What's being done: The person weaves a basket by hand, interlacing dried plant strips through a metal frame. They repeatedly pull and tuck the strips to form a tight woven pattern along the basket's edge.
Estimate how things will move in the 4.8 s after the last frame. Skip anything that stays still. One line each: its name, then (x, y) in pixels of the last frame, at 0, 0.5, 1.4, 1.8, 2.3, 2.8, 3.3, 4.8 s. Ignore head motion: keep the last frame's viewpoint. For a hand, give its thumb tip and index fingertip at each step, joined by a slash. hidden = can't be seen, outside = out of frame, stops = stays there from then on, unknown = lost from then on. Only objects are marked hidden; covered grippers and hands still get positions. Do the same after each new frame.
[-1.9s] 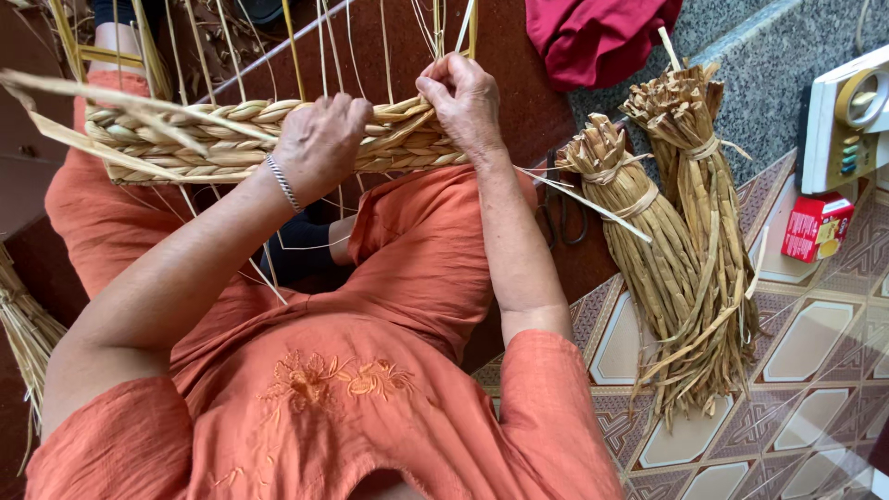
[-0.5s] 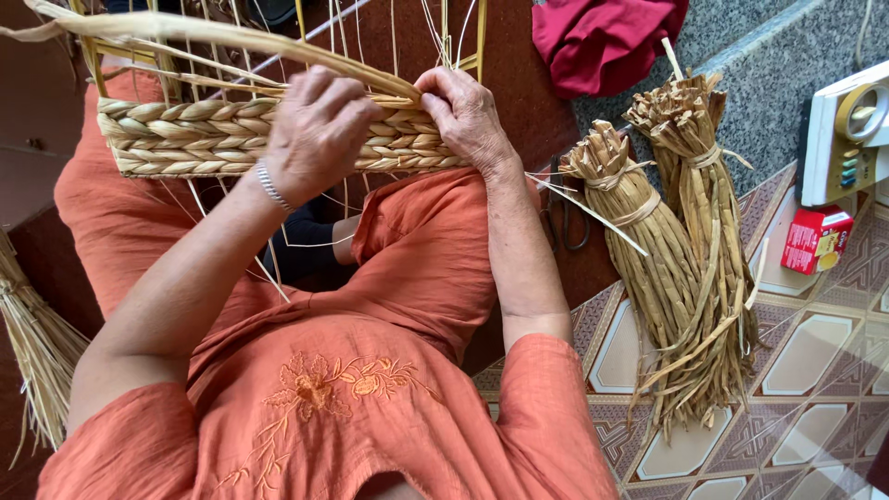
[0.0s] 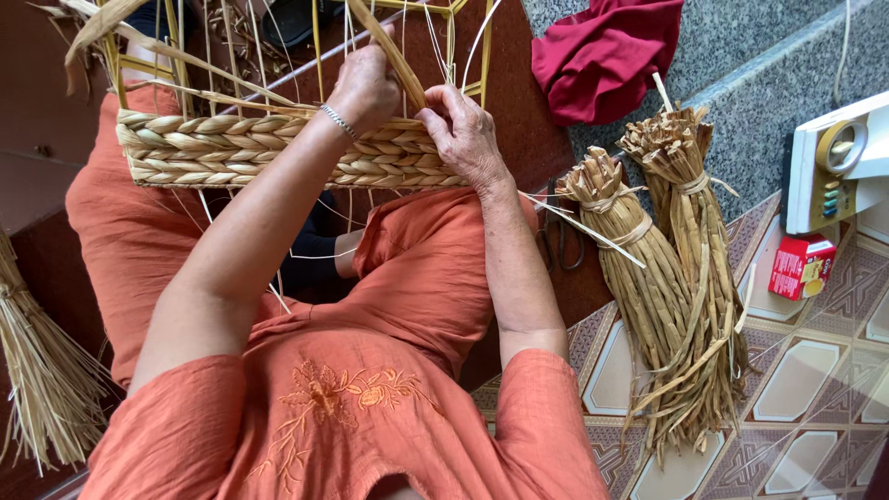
long dried weaving strips: (389, 53) (315, 34) (216, 131) (233, 201) (283, 134) (277, 123) (277, 127) (260, 154)
left hand: (384, 81)/(392, 48) (353, 91)/(383, 112) (324, 137)/(311, 134) (326, 185)/(316, 181) (186, 134)/(160, 134) (167, 119)/(141, 133) (165, 121)/(138, 135) (139, 142)/(115, 146)
right hand: (428, 113)/(430, 102) (421, 104)/(420, 93) (404, 109)/(407, 106) (404, 93)/(413, 103) (481, 94)/(497, 85) (464, 121)/(482, 97) (486, 106)/(475, 105) (404, 94)/(418, 77)

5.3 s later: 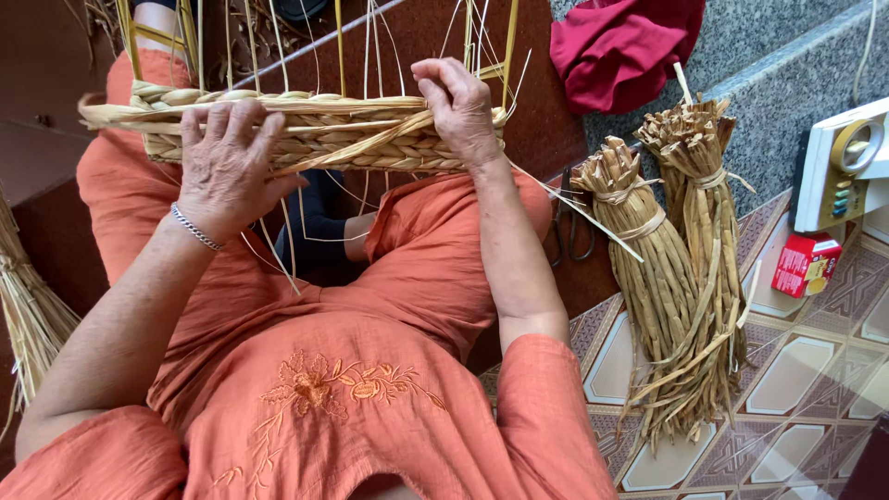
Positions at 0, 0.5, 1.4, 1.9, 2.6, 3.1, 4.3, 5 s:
long dried weaving strips: (285, 118) (299, 50) (387, 31) (404, 21) (376, 35) (348, 70) (268, 103) (258, 85)
left hand: (299, 170)/(275, 135) (213, 89)/(192, 51) (387, 76)/(396, 52) outside (273, 32)/(278, 42) (351, 54)/outside (334, 86)/(317, 93) (398, 107)/(387, 94)
right hand: (418, 78)/(412, 65) (402, 90)/(403, 93) (412, 86)/(416, 77) (418, 88)/(419, 82) (407, 88)/(409, 75) (400, 83)/(400, 85) (410, 93)/(411, 89) (428, 100)/(425, 101)

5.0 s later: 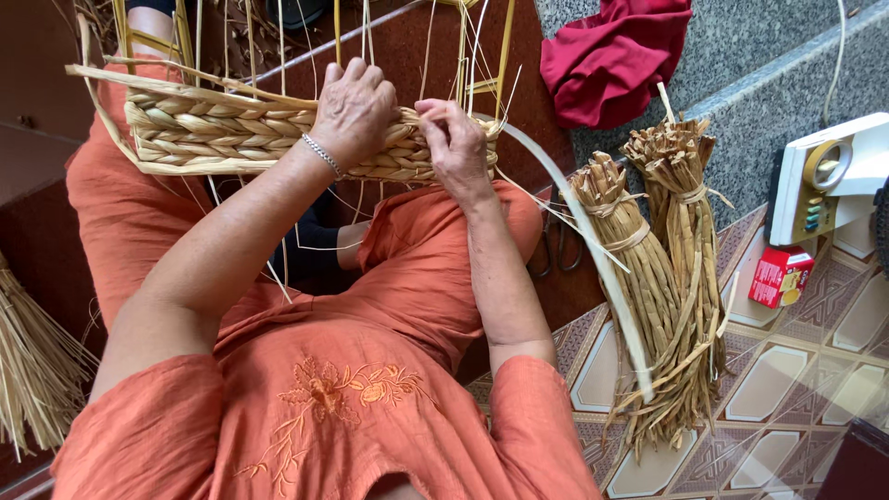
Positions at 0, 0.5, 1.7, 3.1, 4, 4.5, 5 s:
long dried weaving strips: (257, 94) (257, 127) (258, 113) (324, 35) (264, 171) (263, 113) (270, 105)
left hand: (394, 118)/(383, 106) (385, 149)/(372, 125) (340, 154)/(342, 125) (345, 104)/(353, 118) (329, 162)/(314, 167) (219, 115)/(181, 109) (195, 98)/(152, 99)
right hand: (424, 113)/(421, 114) (419, 84)/(429, 70) (394, 99)/(386, 97) (395, 100)/(389, 92) (392, 89)/(399, 102) (387, 81)/(393, 66) (501, 124)/(519, 107)

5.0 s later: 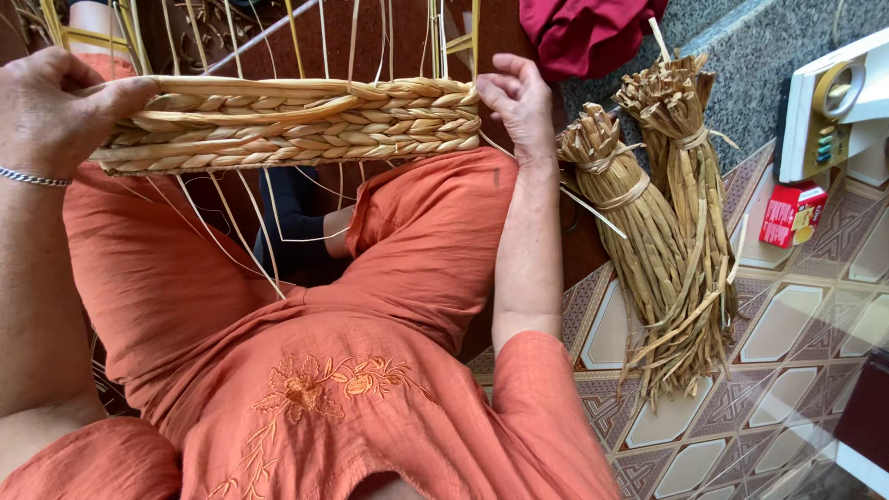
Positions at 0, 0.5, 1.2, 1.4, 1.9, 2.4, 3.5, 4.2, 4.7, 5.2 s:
long dried weaving strips: (229, 89) (233, 81) (238, 80) (234, 79) (209, 95) (233, 87) (310, 14) (251, 2) (278, 63) (236, 114)
left hand: (145, 90)/(101, 96) (145, 80)/(86, 87) (142, 87)/(96, 91) (145, 83)/(99, 86) (139, 92)/(107, 74) (222, 95)/(199, 98) (267, 23)/(279, 27) (306, 48)/(293, 43) (280, 60)/(265, 57) (222, 96)/(211, 107)
right hand: (478, 79)/(496, 58) (469, 61)/(486, 47) (429, 66)/(435, 51) (367, 70)/(369, 48) (344, 55)/(361, 20) (341, 101)/(331, 79) (334, 62)/(339, 60) (330, 52)/(331, 42) (327, 57)/(328, 61) (324, 48)/(335, 19)

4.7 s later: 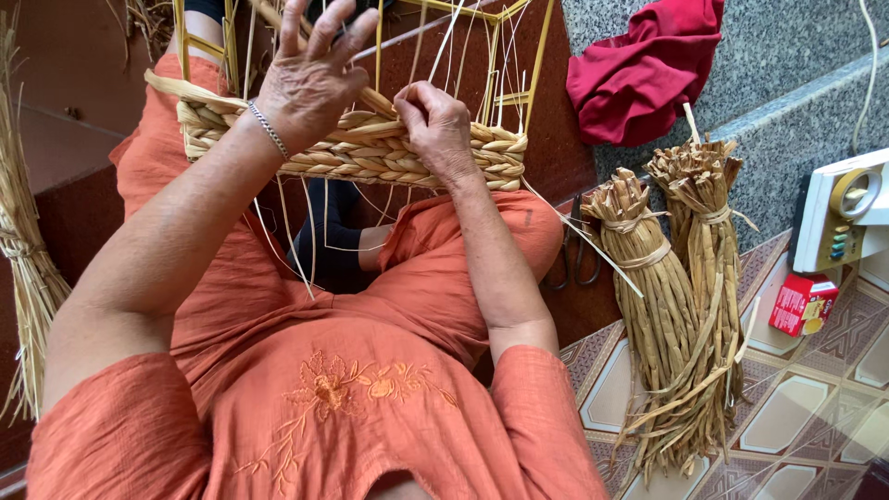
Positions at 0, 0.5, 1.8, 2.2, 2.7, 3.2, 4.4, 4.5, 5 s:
long dried weaving strips: (354, 97) (305, 134) (266, 104) (386, 44) (382, 36) (350, 46) (279, 52) (285, 58) (236, 134)
left hand: (356, 95)/(345, 90) (298, 117)/(285, 124) (163, 113)/(162, 95) (371, 74)/(378, 60) (372, 54)/(372, 16) (342, 72)/(340, 76) (241, 79)/(262, 97) (243, 84)/(261, 99) (138, 118)/(160, 129)
right hand: (398, 98)/(398, 102) (397, 91)/(412, 69) (355, 122)/(357, 95) (387, 75)/(412, 33) (353, 67)/(384, 93) (384, 83)/(384, 59) (508, 73)/(509, 67) (548, 85)/(554, 83) (529, 101)/(528, 119)

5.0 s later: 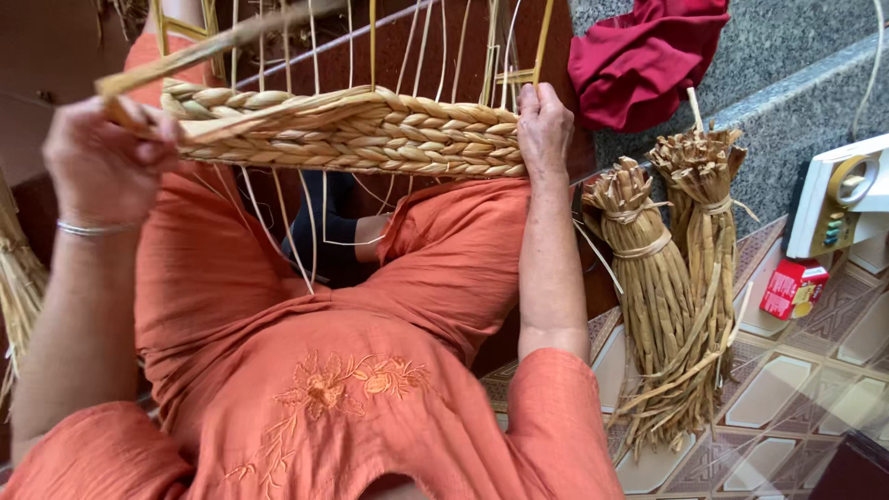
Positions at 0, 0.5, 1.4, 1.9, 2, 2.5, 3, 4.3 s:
woven basket on a yellow metal frame: (350, 122) (351, 117) (373, 140) stops
long dried weaving strips: (222, 118) (240, 77) (208, 127) (233, 112) (269, 70) (351, 40) (242, 112) (244, 182)
left hand: (114, 101)/(139, 113) (55, 8)/(107, 61) (140, 131)/(155, 140) (136, 102)/(140, 116) (202, 115)/(212, 128) (359, 64)/(362, 58) (345, 138)/(356, 151) (313, 163)/(302, 165)
right hand: (530, 81)/(528, 100) (527, 72)/(522, 82) (533, 70)/(557, 52) (362, 122)/(354, 92) (359, 100)/(359, 96) (375, 105)/(368, 96) (358, 90)/(352, 85) (362, 81)/(362, 90)

